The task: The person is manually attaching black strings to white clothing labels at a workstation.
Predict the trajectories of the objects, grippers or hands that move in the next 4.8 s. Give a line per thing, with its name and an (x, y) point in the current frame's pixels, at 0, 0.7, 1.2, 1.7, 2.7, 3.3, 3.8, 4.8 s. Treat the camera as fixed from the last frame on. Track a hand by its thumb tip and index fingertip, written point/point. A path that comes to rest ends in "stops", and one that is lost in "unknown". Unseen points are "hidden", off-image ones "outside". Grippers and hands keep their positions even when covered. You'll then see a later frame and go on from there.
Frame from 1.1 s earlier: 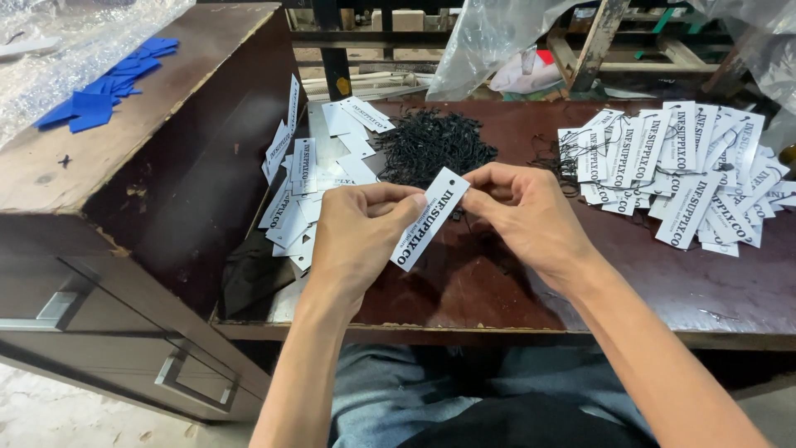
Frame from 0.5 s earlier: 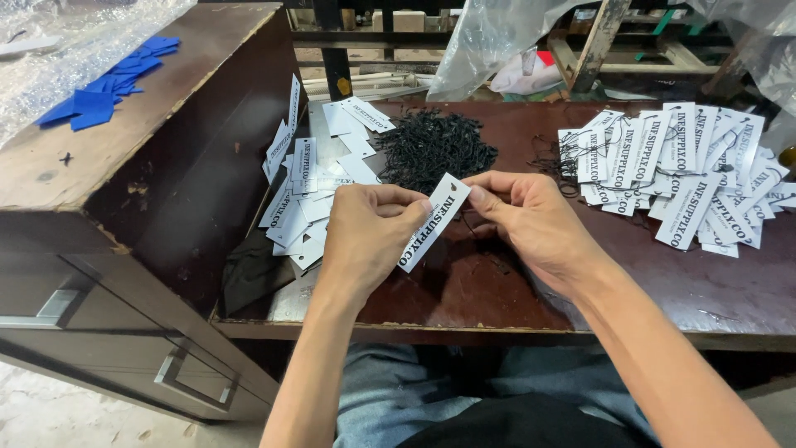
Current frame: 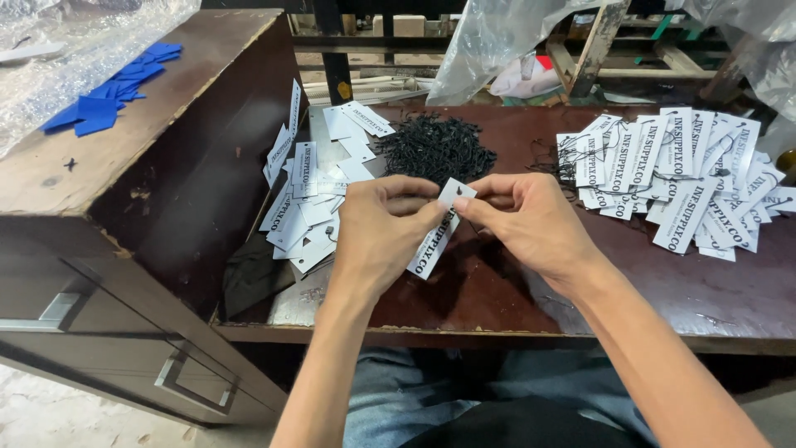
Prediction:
white printed clothing label: (439, 230) (445, 229) (448, 240) (464, 224) (407, 201) (389, 189) (429, 185) (670, 129)
thin black tag string: hidden hidden hidden (465, 173) (452, 163) (440, 167) (425, 160) (675, 121)
left hand: (445, 201)/(441, 188) (459, 203)/(459, 180) (457, 220)/(458, 189) (450, 201)/(452, 176) (388, 172)/(379, 163) (360, 164)/(352, 159) (406, 164)/(394, 158) (432, 205)/(438, 211)
right hand: (450, 202)/(445, 198) (458, 190)/(448, 197) (457, 200)/(447, 205) (471, 179)/(465, 164) (516, 160)/(516, 154) (521, 181)/(520, 168) (453, 208)/(447, 204) (671, 144)/(689, 154)

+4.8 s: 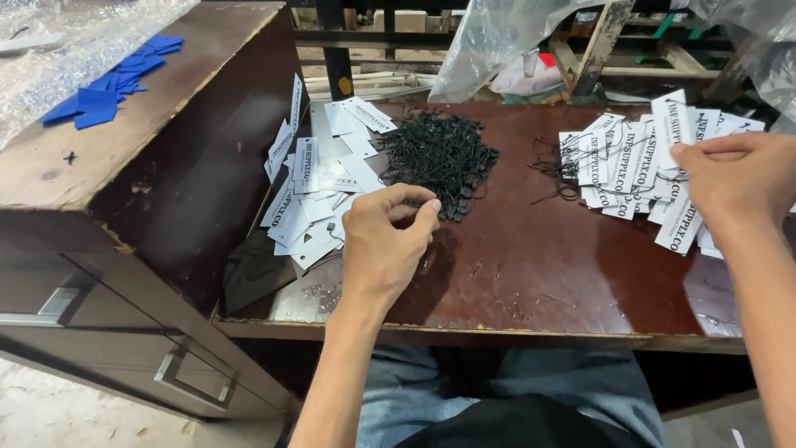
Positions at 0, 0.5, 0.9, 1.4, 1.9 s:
right hand: (673, 144)/(691, 155) (680, 136)/(681, 143) (491, 173)/(488, 169) (454, 196)/(451, 197) (455, 190)/(462, 179)

